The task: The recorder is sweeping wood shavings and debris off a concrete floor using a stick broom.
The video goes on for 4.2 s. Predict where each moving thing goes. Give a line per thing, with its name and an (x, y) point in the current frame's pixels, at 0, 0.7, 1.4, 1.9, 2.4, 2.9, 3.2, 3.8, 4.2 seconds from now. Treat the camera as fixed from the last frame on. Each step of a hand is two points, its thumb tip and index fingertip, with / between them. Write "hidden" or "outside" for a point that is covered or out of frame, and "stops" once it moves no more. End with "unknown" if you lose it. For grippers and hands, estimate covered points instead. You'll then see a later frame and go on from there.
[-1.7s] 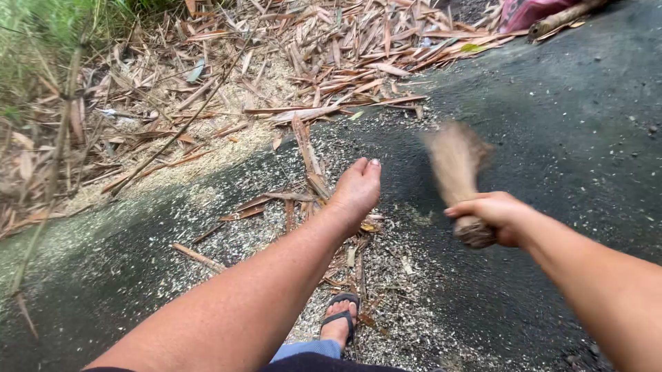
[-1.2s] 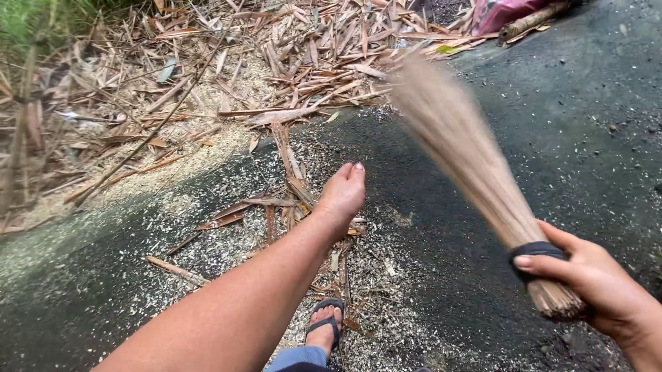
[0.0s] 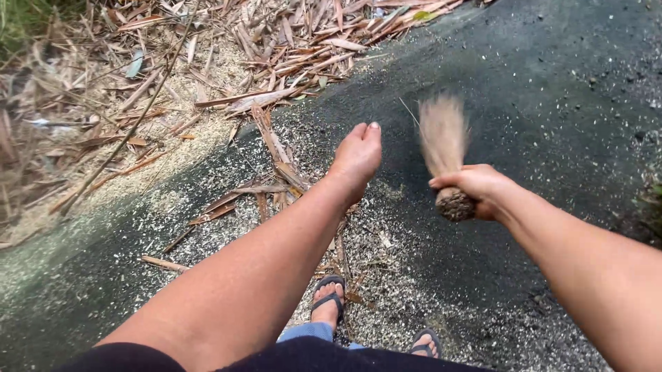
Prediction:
stick broom: (447, 160) (499, 168) (486, 239) (539, 236) (472, 260) (546, 278) (470, 308) (501, 320) (495, 315)
left hand: (374, 124)/(364, 125) (366, 143)/(360, 144) (437, 154)/(427, 154) (456, 158)/(437, 154) (455, 168)/(437, 164) (465, 204)/(450, 197) (497, 214)/(478, 206) (508, 222)/(485, 212) (470, 196)/(451, 188)
right hand: (433, 183)/(439, 183) (535, 234)/(541, 211) (536, 324)/(513, 275) (523, 269)/(522, 265) (528, 334)/(502, 284) (544, 315)/(538, 311) outside/(488, 338) (499, 365)/(490, 342) outside/(512, 332)

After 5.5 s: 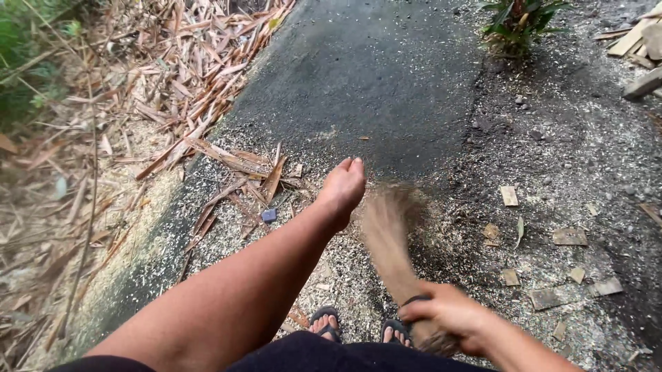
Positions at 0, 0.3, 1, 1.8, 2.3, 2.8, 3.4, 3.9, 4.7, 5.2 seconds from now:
stick broom: (400, 269) (385, 251) (371, 255) (296, 235) (340, 186) (289, 214) (359, 175) (332, 192) (333, 157) (270, 172)
left hand: (358, 160)/(351, 159) (338, 167)/(333, 166) (331, 166)/(328, 166) (261, 185)/(263, 185) (256, 171)/(255, 172) (267, 159)/(266, 161) (259, 169)/(257, 172) (249, 172)/(251, 173) (225, 184)/(231, 184) (214, 181)/(221, 182)
right hand: (402, 311)/(399, 296) (430, 307)/(421, 262) (417, 301)/(404, 267) (314, 268)/(307, 255) (361, 247)/(373, 210) (322, 245)/(315, 230) (377, 212)/(378, 205) (334, 216)/(340, 217) (333, 178)/(343, 179) (304, 207)/(312, 183)

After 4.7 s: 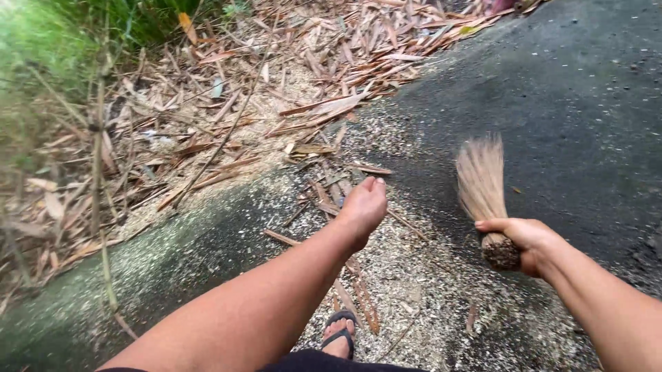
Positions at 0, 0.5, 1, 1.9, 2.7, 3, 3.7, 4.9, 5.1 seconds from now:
stick broom: (488, 202) (432, 193) (424, 180) (509, 286) outside outside outside outside outside
left hand: (381, 180)/(377, 179) (376, 175)/(373, 174) (369, 183)/(363, 182) (463, 212)/(451, 207) (487, 258)/(474, 246) (513, 294)/(497, 278) (496, 306)/(479, 287) (460, 307)/(449, 286) (455, 307)/(445, 288)
right hand: (479, 224)/(483, 228) (461, 249)/(465, 223) (431, 206)/(431, 201) (503, 326)/(501, 322) outside outside outside outside outside

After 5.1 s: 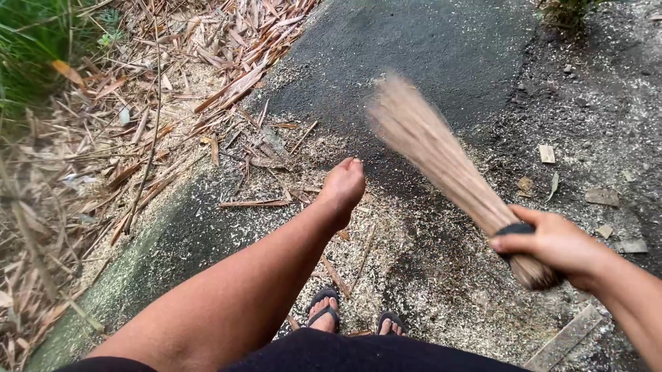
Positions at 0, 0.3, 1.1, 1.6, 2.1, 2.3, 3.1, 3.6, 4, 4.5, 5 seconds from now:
stick broom: (461, 184) (439, 191) (465, 247) (472, 252) (483, 254) (489, 250) (443, 263) (447, 292) (498, 289) (387, 288) (477, 300)
left hand: (357, 162)/(353, 161) (362, 167)/(353, 167) (407, 167)/(403, 167) (406, 160)/(393, 156) (402, 172)/(388, 167) (363, 184)/(357, 177) (307, 208)/(312, 202) (342, 231)/(342, 223) (346, 229)/(343, 219) (342, 226)/(339, 216) (304, 226)/(304, 217)
right hand: (487, 244)/(496, 215) (437, 216)/(441, 216) (478, 292)/(477, 284) (490, 284)/(491, 289) (495, 284)/(492, 287) (509, 284)/(503, 282) (489, 330)/(495, 299) (458, 326)/(457, 327) outside/(563, 331) (413, 325)/(419, 300) (490, 341)/(488, 344)

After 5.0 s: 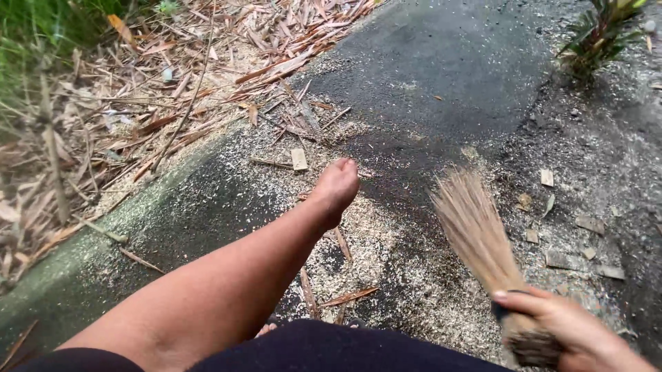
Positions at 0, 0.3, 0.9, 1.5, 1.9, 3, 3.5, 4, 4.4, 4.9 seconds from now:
stick broom: (490, 260) (383, 263) (444, 212) (390, 241) (398, 216) (339, 206) (406, 165) (363, 204) (319, 170) (357, 163)
left hand: (352, 163)/(347, 163) (343, 170)/(338, 168) (316, 167)/(314, 163) (292, 162)/(297, 161) (299, 168)/(298, 168) (302, 167)/(304, 165) (326, 143)/(321, 141) (337, 133)/(344, 139) (298, 123)/(297, 126) (285, 129)/(286, 131)
right hand: (499, 294)/(493, 303) (389, 300)/(389, 297) (441, 237)/(444, 242) (423, 290)/(427, 265) (390, 231)/(398, 236) (359, 232)/(354, 227) (424, 197)/(424, 195) (360, 234)/(367, 232) (355, 208)/(360, 185) (355, 180)/(364, 185)

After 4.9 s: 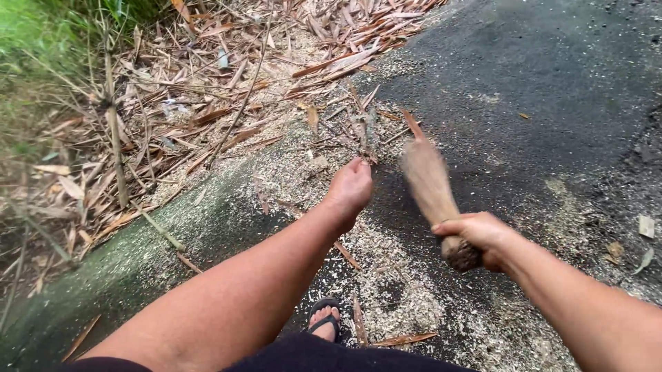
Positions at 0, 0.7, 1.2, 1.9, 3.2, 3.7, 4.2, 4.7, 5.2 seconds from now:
stick broom: (439, 205) (423, 218) (382, 227) (508, 197) (448, 150) (388, 152) (419, 157) (336, 190) (419, 148)
left hand: (365, 163)/(362, 160) (362, 168)/(365, 165) (369, 169)/(366, 166) (416, 166)/(407, 163) (357, 137)/(353, 137) (351, 140)/(349, 139) (346, 135)/(344, 135) (341, 136)/(338, 138) (329, 132)/(329, 133)
right hand: (437, 227)/(442, 229) (441, 274)/(457, 244) (410, 272)/(400, 250) (521, 232)/(512, 234) (460, 187)/(456, 195) (398, 180)/(399, 181) (430, 190)/(446, 185) (354, 225)/(347, 213) (430, 194)/(434, 184)

